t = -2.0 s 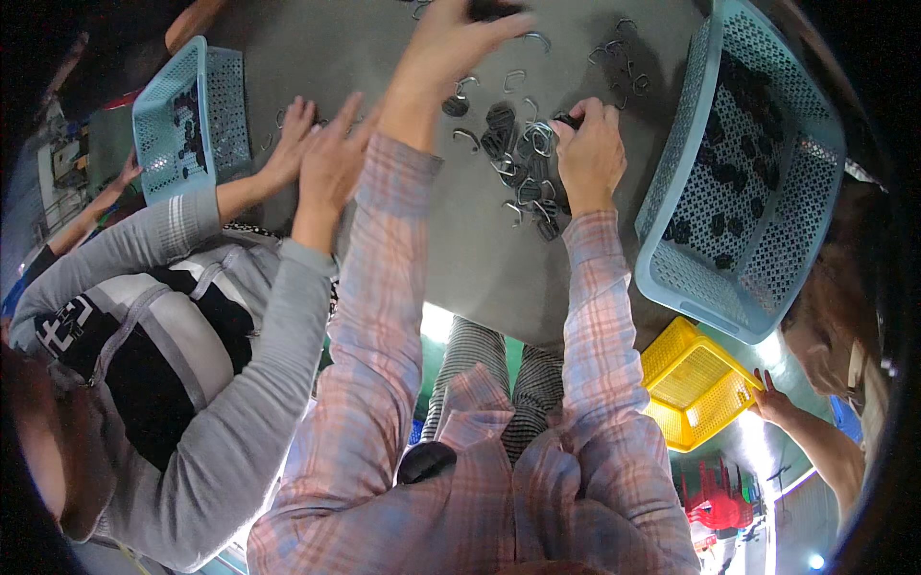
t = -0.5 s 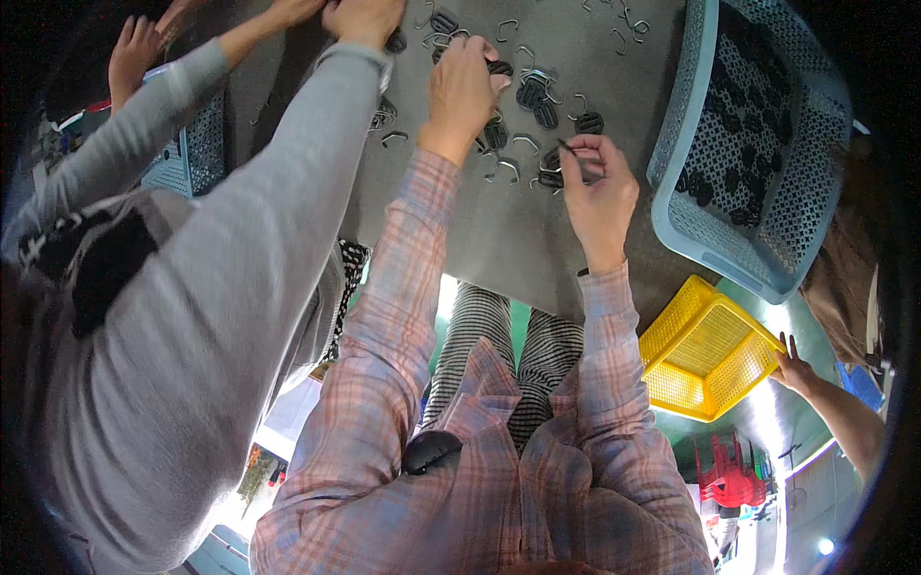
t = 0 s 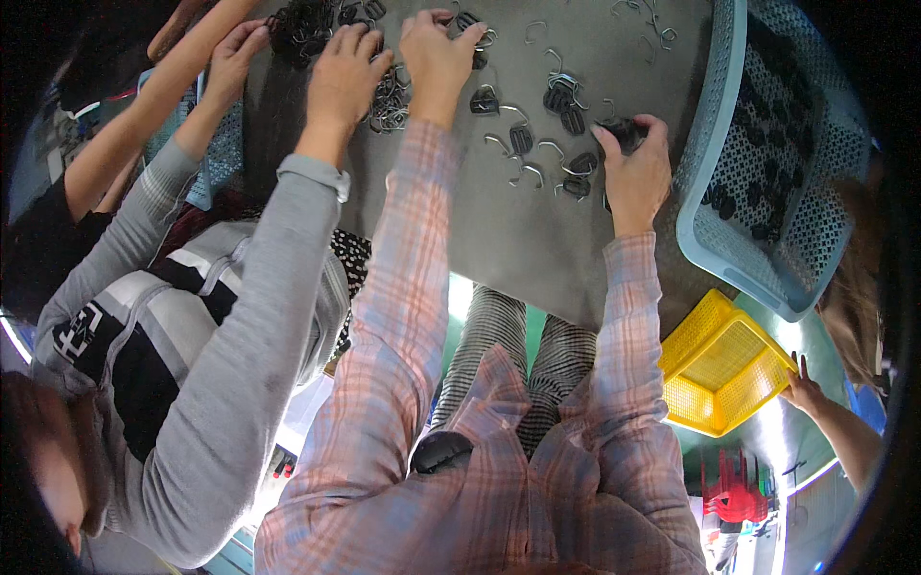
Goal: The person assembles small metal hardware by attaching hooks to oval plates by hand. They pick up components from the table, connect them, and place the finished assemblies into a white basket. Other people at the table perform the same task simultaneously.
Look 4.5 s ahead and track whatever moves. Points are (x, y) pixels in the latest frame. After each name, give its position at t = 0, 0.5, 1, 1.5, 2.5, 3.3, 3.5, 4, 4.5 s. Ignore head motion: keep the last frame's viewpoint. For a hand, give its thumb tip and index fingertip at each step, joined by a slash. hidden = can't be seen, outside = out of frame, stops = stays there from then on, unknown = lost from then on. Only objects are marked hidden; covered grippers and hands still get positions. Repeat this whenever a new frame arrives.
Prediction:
handful of black oval plates: (463, 26) (498, 93) (511, 99) (441, 64) (462, 39) (468, 130) (448, 135) (491, 161) (515, 202)
handful of black oval plates: (623, 134) (609, 136) (589, 138) (582, 156) (580, 163) (561, 190) (602, 237) (592, 178) (607, 251)
left hand: (458, 30)/(443, 19) (529, 63)/(522, 63) (524, 107)/(517, 99) (475, 65)/(445, 56) (486, 34)/(477, 40) (493, 129)/(477, 120) (483, 137)/(472, 129) (527, 172)/(523, 157) (537, 206)/(528, 190)
right hand: (606, 127)/(634, 126) (583, 120)/(595, 117) (562, 139)/(598, 128) (564, 148)/(591, 147) (549, 153)/(558, 152) (535, 193)/(547, 189) (617, 217)/(601, 210) (578, 181)/(592, 160) (583, 229)/(601, 225)

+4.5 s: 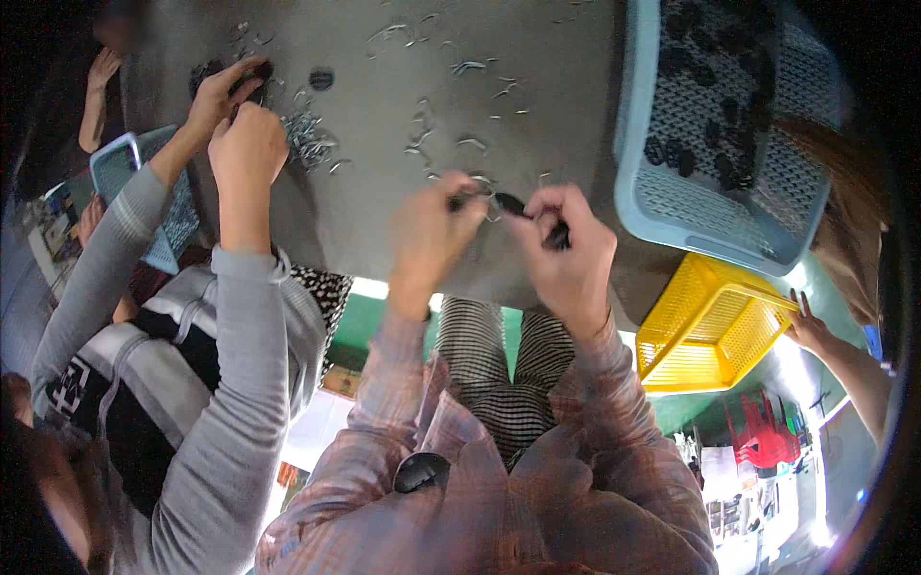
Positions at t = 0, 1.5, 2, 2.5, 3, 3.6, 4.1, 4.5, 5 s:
loose metal hooks: (453, 115) (455, 72) (334, 119) stops
pile of black plates and hooks: hidden outside outside outside outside (514, 92) (498, 115) stops
handful of black oval plates: hidden hidden hidden hidden hidden hidden (454, 28) outside outside
handful of black oval plates: hidden hidden hidden hidden hidden hidden (512, 45) (541, 8) outside
left hand: (482, 199)/(470, 185) (443, 105)/(392, 73) (321, 3)/outside outside outside (498, 90)/(501, 71) (461, 38)/(453, 26) (478, 0)/outside outside
right hand: (524, 215)/(542, 207) outside outside (492, 67)/(532, 23) (521, 52)/(531, 19) (572, 77)/(576, 58) (506, 60)/(515, 49) (501, 0)/outside outside

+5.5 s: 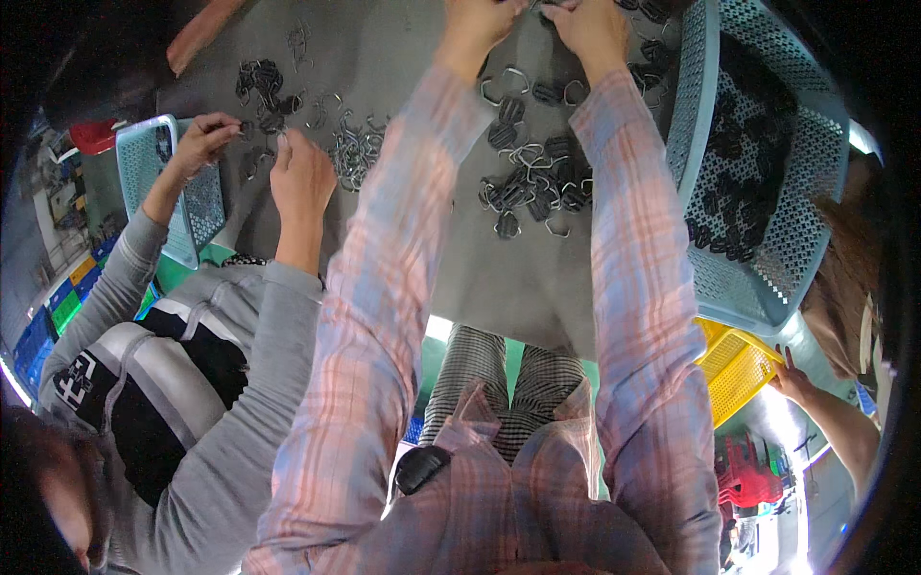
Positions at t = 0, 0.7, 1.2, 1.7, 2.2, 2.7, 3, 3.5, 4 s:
handful of black oval plates: (475, 54) (436, 83) (502, 116) (482, 138) (432, 161) (599, 66) (516, 181) (462, 188) (503, 160)
handful of black oval plates: (547, 69) (536, 104) (565, 151) (599, 174) (630, 117) (581, 199) (740, 236) hidden hidden
handful of black oval plates: hidden hidden hidden hidden hidden hidden hidden (526, 153) (561, 164)
left hand: (522, 2)/outside (445, 73)/(445, 56) (516, 125)/(496, 116) (500, 146)/(472, 136) (443, 138)/(435, 139) (641, 75)/(640, 29) (531, 198)/(511, 169) (478, 187)/(482, 164) (512, 163)/(493, 155)
right hand: (548, 7)/(570, 11) (526, 106)/(545, 88) (554, 156)/(572, 145) (606, 141)/(591, 131) (608, 107)/(639, 113) (557, 185)/(582, 187) (731, 227)/(759, 215) (516, 161)/(524, 138) (550, 171)/(562, 161)

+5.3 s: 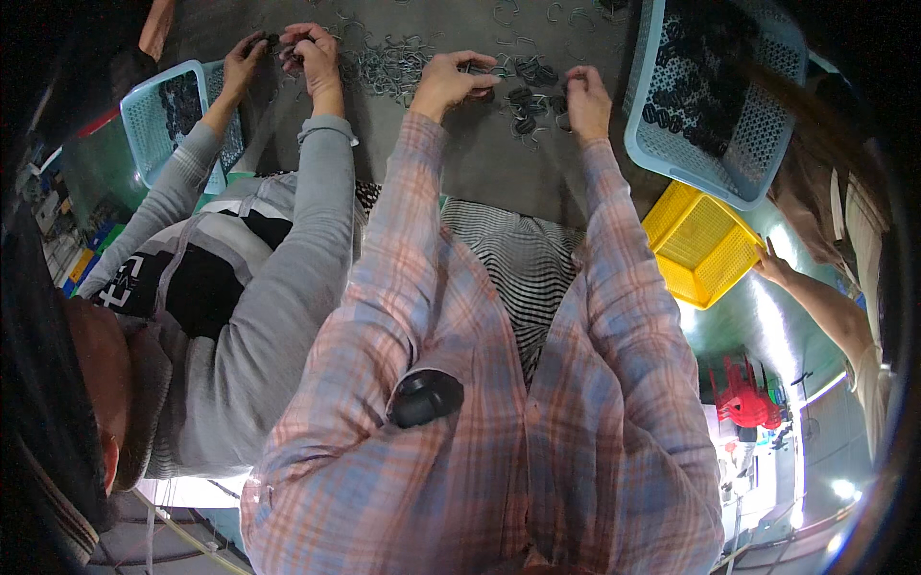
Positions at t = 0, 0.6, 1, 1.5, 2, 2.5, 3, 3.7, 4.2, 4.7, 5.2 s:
handful of black oval plates: (471, 72) (532, 62) (486, 78) (477, 92) (481, 88) (481, 95) (518, 107) (449, 104) (543, 85) (494, 96) (470, 156)
handful of black oval plates: (573, 85) (563, 91) (568, 97) (541, 86) (574, 142) (588, 94) (566, 95) (630, 122) (703, 142) hidden hidden
left hand: (498, 79)/(499, 67) (535, 68)/(526, 58) (490, 74)/(484, 74) (492, 98)/(469, 88) (500, 92)/(498, 85) (503, 102)/(501, 96) (533, 113)/(519, 102) (456, 101)/(443, 107) (551, 93)/(549, 74) (515, 102)/(497, 91) (472, 159)/(476, 142)
right hand: (570, 81)/(573, 78) (548, 89)/(555, 93) (554, 96)/(564, 110) (534, 92)/(547, 77) (565, 121)/(569, 126) (558, 91)/(603, 87) (553, 94)/(574, 91) (611, 116)/(628, 114) (699, 151)/(714, 132) (541, 107)/(555, 91) (511, 108)/(512, 90)

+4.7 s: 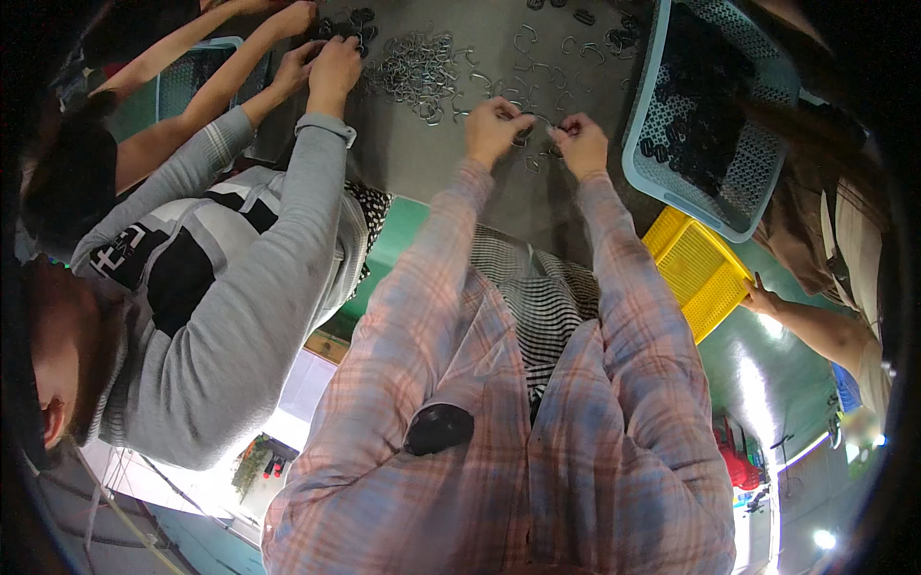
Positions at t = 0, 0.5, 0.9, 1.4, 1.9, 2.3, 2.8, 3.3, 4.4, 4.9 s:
handful of black oval plates: (511, 118) (483, 169) (532, 193) (507, 277) (493, 321) (495, 333) (491, 341) (509, 313) hidden hidden
metal hook: hidden hidden hidden hidden (460, 228) (460, 228) (421, 209) hidden hidden hidden
scattered metal hooks: (518, 79) (518, 79) (518, 79) (518, 79) (518, 79) (518, 79) (518, 79) (518, 79) (518, 79) (511, 61)
left hand: (529, 125)/(514, 114) (484, 172)/(489, 158) (545, 189)/(547, 183) (468, 279)/(474, 282) (491, 315)/(495, 316) (496, 322)/(494, 324) (496, 329)/(493, 331) (510, 310)/(511, 310) (692, 162)/(702, 125) (450, 169)/(429, 147)
right hand: (551, 134)/(565, 122) (524, 133)/(527, 117) (537, 130)/(543, 132) (514, 201)/(516, 224) (467, 233)/(476, 229) (447, 177)/(451, 173) (447, 173)/(450, 171) (515, 275)/(517, 268) (692, 166)/(713, 162) (533, 89)/(571, 75)

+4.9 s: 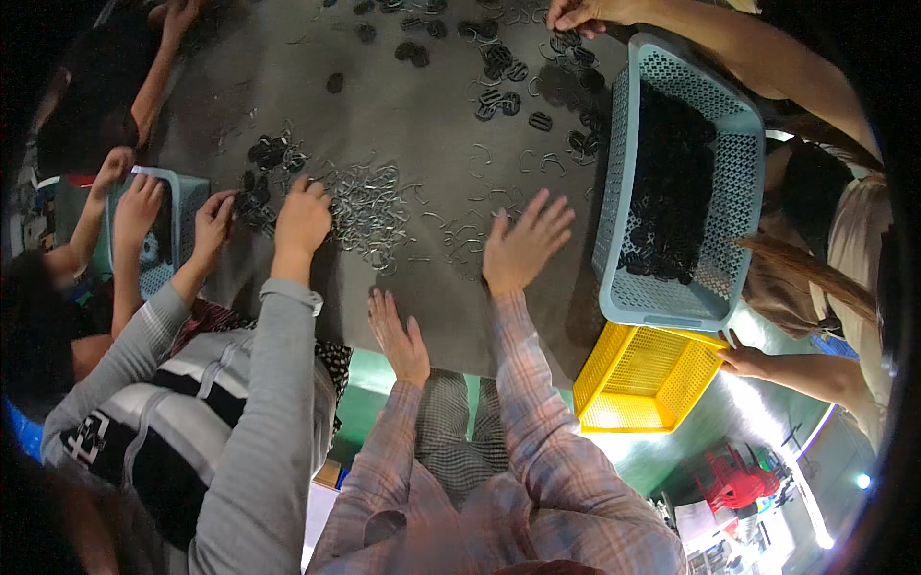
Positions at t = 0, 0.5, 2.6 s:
scattered metal hooks: (472, 223) (449, 230) (421, 218)
left hand: (413, 317)/(388, 293) (420, 295)/(392, 274) (495, 237)/(498, 227)
right hand: (499, 214)/(541, 191) (462, 210)/(479, 167) (546, 211)/(547, 202)

